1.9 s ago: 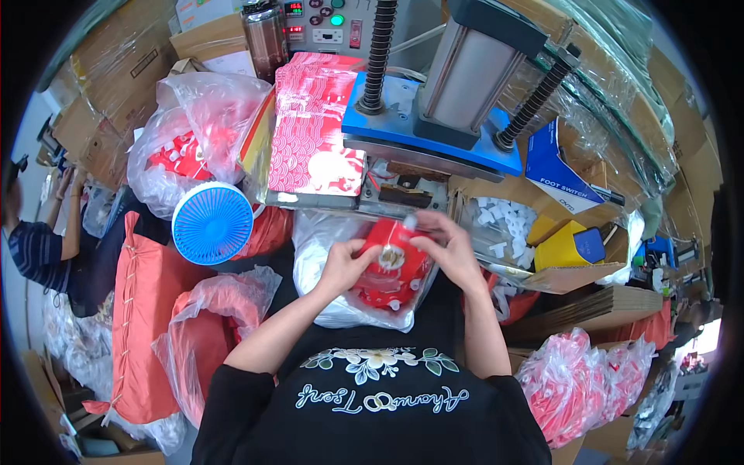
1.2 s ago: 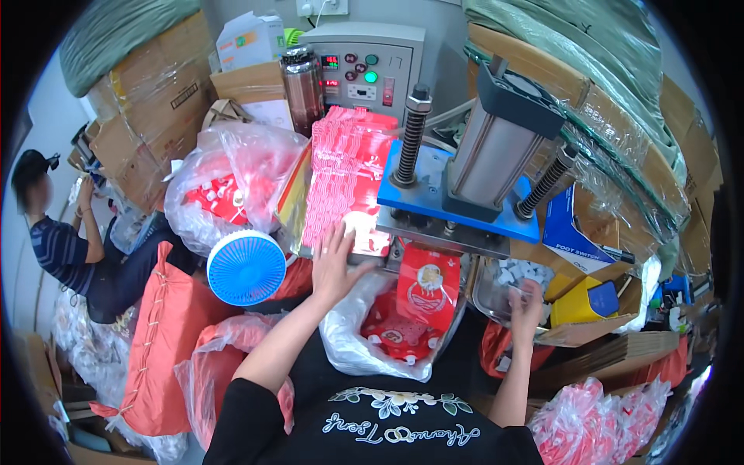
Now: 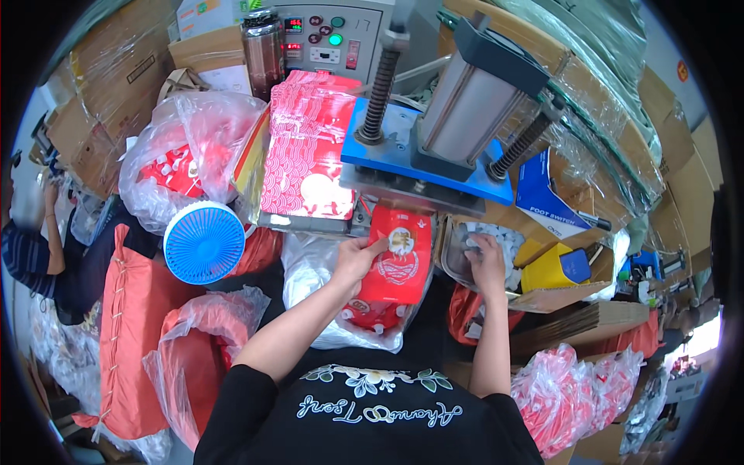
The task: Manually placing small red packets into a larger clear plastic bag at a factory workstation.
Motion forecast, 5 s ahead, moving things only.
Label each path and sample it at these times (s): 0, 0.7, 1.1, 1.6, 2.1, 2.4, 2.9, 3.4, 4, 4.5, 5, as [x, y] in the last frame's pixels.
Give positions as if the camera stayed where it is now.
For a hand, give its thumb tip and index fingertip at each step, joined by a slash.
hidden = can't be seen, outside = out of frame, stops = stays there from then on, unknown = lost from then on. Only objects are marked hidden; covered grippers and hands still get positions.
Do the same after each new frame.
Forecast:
red printed pouch: [308, 180] [336, 242] [385, 275] [394, 255] [394, 255] hidden hidden hidden hidden hidden hidden
red printed pouch: hidden hidden hidden [304, 177] [326, 227] [379, 279] [396, 259] [396, 250] hidden hidden hidden
red printed pouch: hidden hidden hidden hidden hidden hidden [308, 178] [308, 178] [381, 277] [382, 285] [399, 253]
white plastic spout: hidden [440, 244] [398, 236] hidden hidden hidden hidden hidden hidden hidden hidden
white plastic spout: hidden hidden hidden hidden hidden [419, 260] [404, 209] hidden hidden hidden hidden
left hand: [385, 236]/[387, 243] [329, 259]/[331, 254] [372, 272]/[368, 275] [370, 227]/[365, 221] [321, 242]/[322, 232] [362, 285]/[362, 283] [387, 246]/[383, 251] [329, 227]/[316, 195] [364, 283]/[364, 279] [370, 285]/[370, 281] [384, 235]/[387, 240]
right hand: [473, 250]/[475, 237] [443, 252]/[445, 239] [428, 257]/[431, 240] [480, 251]/[487, 242] [487, 250]/[490, 233] [425, 264]/[426, 251] [480, 250]/[488, 241] [457, 264]/[461, 260] [416, 270]/[423, 263] [404, 274]/[408, 265] [488, 256]/[494, 245]

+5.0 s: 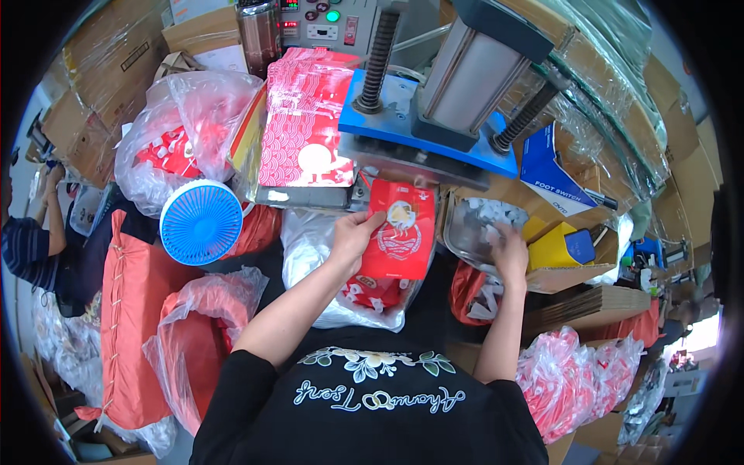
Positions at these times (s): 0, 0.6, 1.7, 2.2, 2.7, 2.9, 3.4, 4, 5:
red printed pouch: [305, 151] [309, 192] [394, 228] [394, 228] hidden hidden hidden hidden hidden
red printed pouch: hidden hidden [301, 153] [331, 206] [386, 257] [396, 237] [397, 228] hidden hidden
red printed pouch: hidden hidden hidden hidden hidden [306, 157] [306, 157] [378, 266] [397, 229]
white plastic spout: hidden hidden hidden [475, 229] [405, 221] [403, 183] hidden hidden hidden
left hand: [383, 211]/[386, 216] [304, 215]/[305, 208] [366, 200]/[357, 193] [322, 224]/[325, 216] [374, 253]/[371, 257] [387, 219]/[386, 228] [326, 205]/[314, 177] [362, 270]/[363, 265] [385, 210]/[388, 216]
right hand: [490, 234]/[496, 223] [479, 230]/[479, 215] [477, 224]/[489, 216] [477, 234]/[476, 218] [418, 232]/[418, 210] [472, 213]/[472, 204] [473, 218]/[473, 210] [406, 252]/[405, 238] [491, 217]/[496, 208]

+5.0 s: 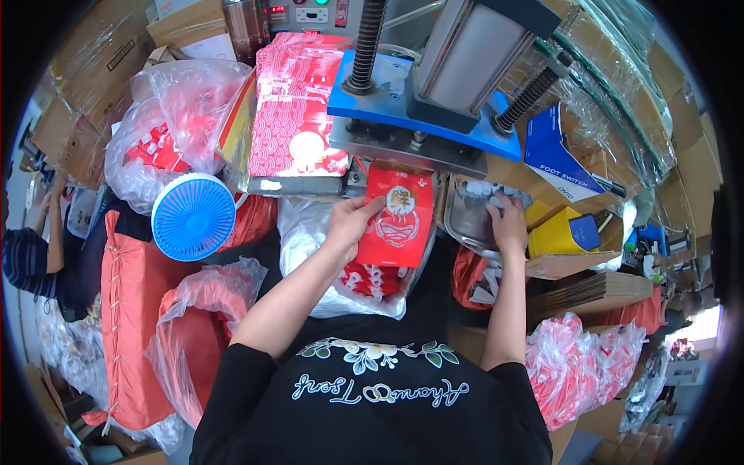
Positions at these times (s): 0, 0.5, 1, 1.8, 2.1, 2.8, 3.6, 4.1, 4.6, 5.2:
red printed pouch: [296, 139] [307, 181] [379, 262] [399, 217] [399, 217] hidden hidden hidden hidden hidden
red printed pouch: hidden hidden [302, 139] [302, 139] [314, 181] [389, 228] [399, 216] hidden hidden hidden
red printed pouch: hidden hidden hidden hidden hidden [300, 138] [311, 185] [381, 257] [394, 219] [396, 216]
red printed pouch: hidden hidden hidden hidden hidden hidden hidden hidden [295, 144] [337, 205]
white plastic spout: hidden hidden hidden hidden [500, 213] [400, 175] hidden hidden hidden hidden
white plastic spout: hidden hidden hidden hidden hidden hidden [479, 221] [407, 235] hidden hidden
left hand: [383, 196]/[387, 202] [303, 203]/[302, 193] [362, 261]/[363, 259] [336, 181]/[320, 157] [304, 206]/[305, 199] [383, 216]/[378, 222] [306, 206]/[307, 199] [369, 258]/[368, 256] [379, 197]/[378, 199] [332, 228]/[331, 223]
right hand: [494, 202]/[499, 193] [503, 209]/[499, 207] [396, 238]/[392, 231] [487, 213]/[494, 207] [498, 225]/[500, 208] [451, 209]/[456, 190] [474, 226]/[475, 214] [411, 243]/[408, 227] [461, 211]/[459, 198] [458, 222]/[461, 211]

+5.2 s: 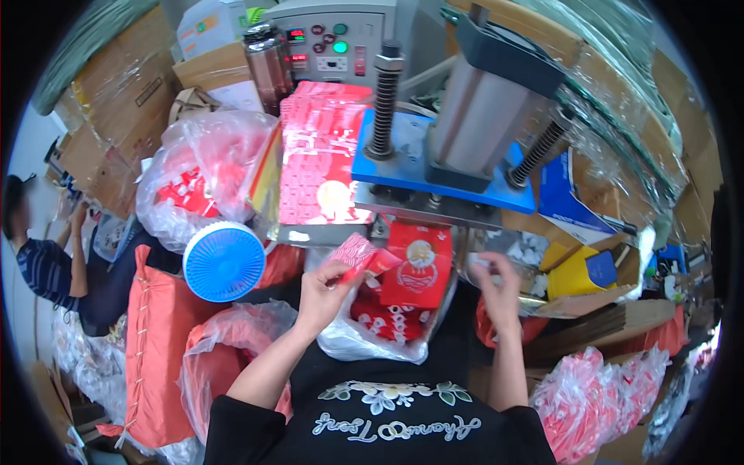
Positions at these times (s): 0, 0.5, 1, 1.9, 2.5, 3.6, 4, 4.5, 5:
red printed pouch: [360, 258] [415, 290] [417, 274] [417, 274] [417, 274] hidden hidden hidden hidden
red printed pouch: hidden hidden [320, 187] [388, 296] [405, 297] stops
red printed pouch: hidden hidden hidden hidden [334, 192] [334, 192] [334, 192] [334, 192] [335, 223]
white plastic spout: [478, 263] [427, 243] [427, 244] [427, 247] [427, 247] hidden hidden hidden hidden
white plastic spout: hidden hidden hidden [418, 281] [425, 268] [413, 274] stops
left hand: [356, 276]/[356, 271] [405, 277]/[400, 280] [389, 235]/[381, 226] [378, 298]/[376, 296] [393, 298]/[391, 297] [317, 182]/[302, 158] [327, 182]/[315, 157] [334, 216]/[323, 187] [322, 242]/[324, 233]
right hand: [476, 269]/[479, 259] [459, 266]/[462, 245] [496, 255]/[502, 243] [427, 286]/[424, 271] [435, 280]/[435, 262] [393, 339]/[388, 317] [503, 243]/[531, 231] [493, 268]/[506, 249] [500, 281]/[502, 270]

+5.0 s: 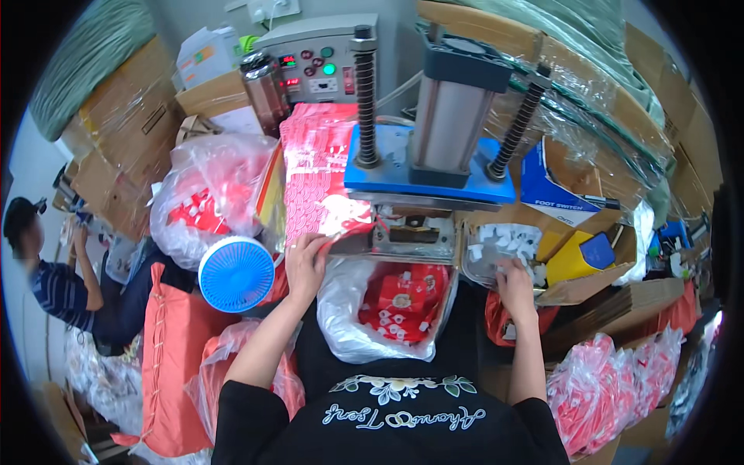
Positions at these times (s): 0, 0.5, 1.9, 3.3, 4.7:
red printed pouch: [335, 229] [392, 292] [414, 265] hidden hidden
red printed pouch: hidden [324, 200] [348, 250] [420, 265] hidden
red printed pouch: hidden hidden [323, 199] [334, 232] [410, 311]
left hand: [325, 249]/[326, 241] [383, 294]/[381, 292] [344, 265]/[344, 260] [332, 255]/[331, 248] [346, 256]/[336, 231]
right hand: [498, 274]/[499, 263] [458, 265]/[454, 252] [469, 256]/[473, 243] [488, 253]/[489, 243] [482, 262]/[483, 251]

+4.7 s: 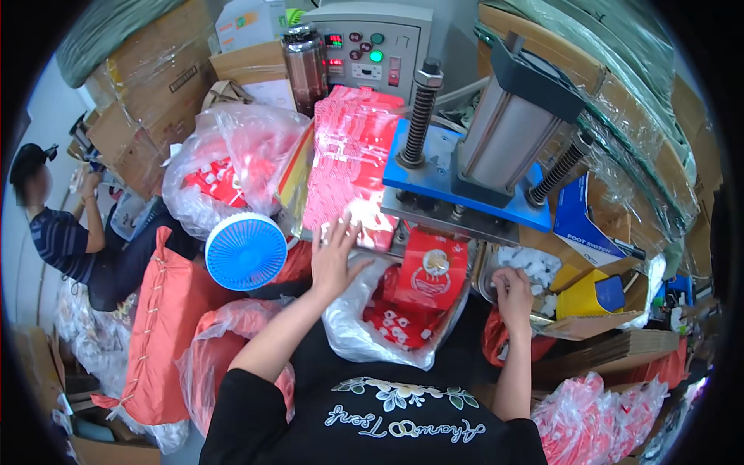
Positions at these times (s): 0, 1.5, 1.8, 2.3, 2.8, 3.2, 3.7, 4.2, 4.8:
red printed pouch: hidden [349, 195] [362, 251] [419, 298] [431, 271] [431, 271] hidden hidden hidden
red printed pouch: hidden hidden hidden hidden [348, 186] [351, 226] [416, 311] [429, 277] [433, 273]
red printed pouch: hidden hidden hidden hidden hidden hidden hidden [349, 188] [362, 241]
white plastic spout: hidden hidden [484, 270] [438, 256] hidden hidden hidden hidden hidden
white plastic spout: hidden hidden hidden hidden hidden [516, 279] [440, 293] hidden hidden
left hand: [363, 253]/[357, 225] [375, 244]/[362, 210] [362, 268]/[365, 262] [413, 285]/[408, 288] [413, 239]/[406, 234] [343, 249]/[347, 242] [403, 308]/[401, 307] [421, 251]/[423, 257] [355, 260]/[358, 252]
right hand: [499, 282]/[501, 272] [499, 277]/[502, 267] [485, 277]/[489, 266] [459, 279]/[465, 259] [506, 277]/[508, 270] [511, 283]/[516, 274] [439, 299]/[441, 282] [501, 273]/[506, 263] [493, 275]/[497, 264]

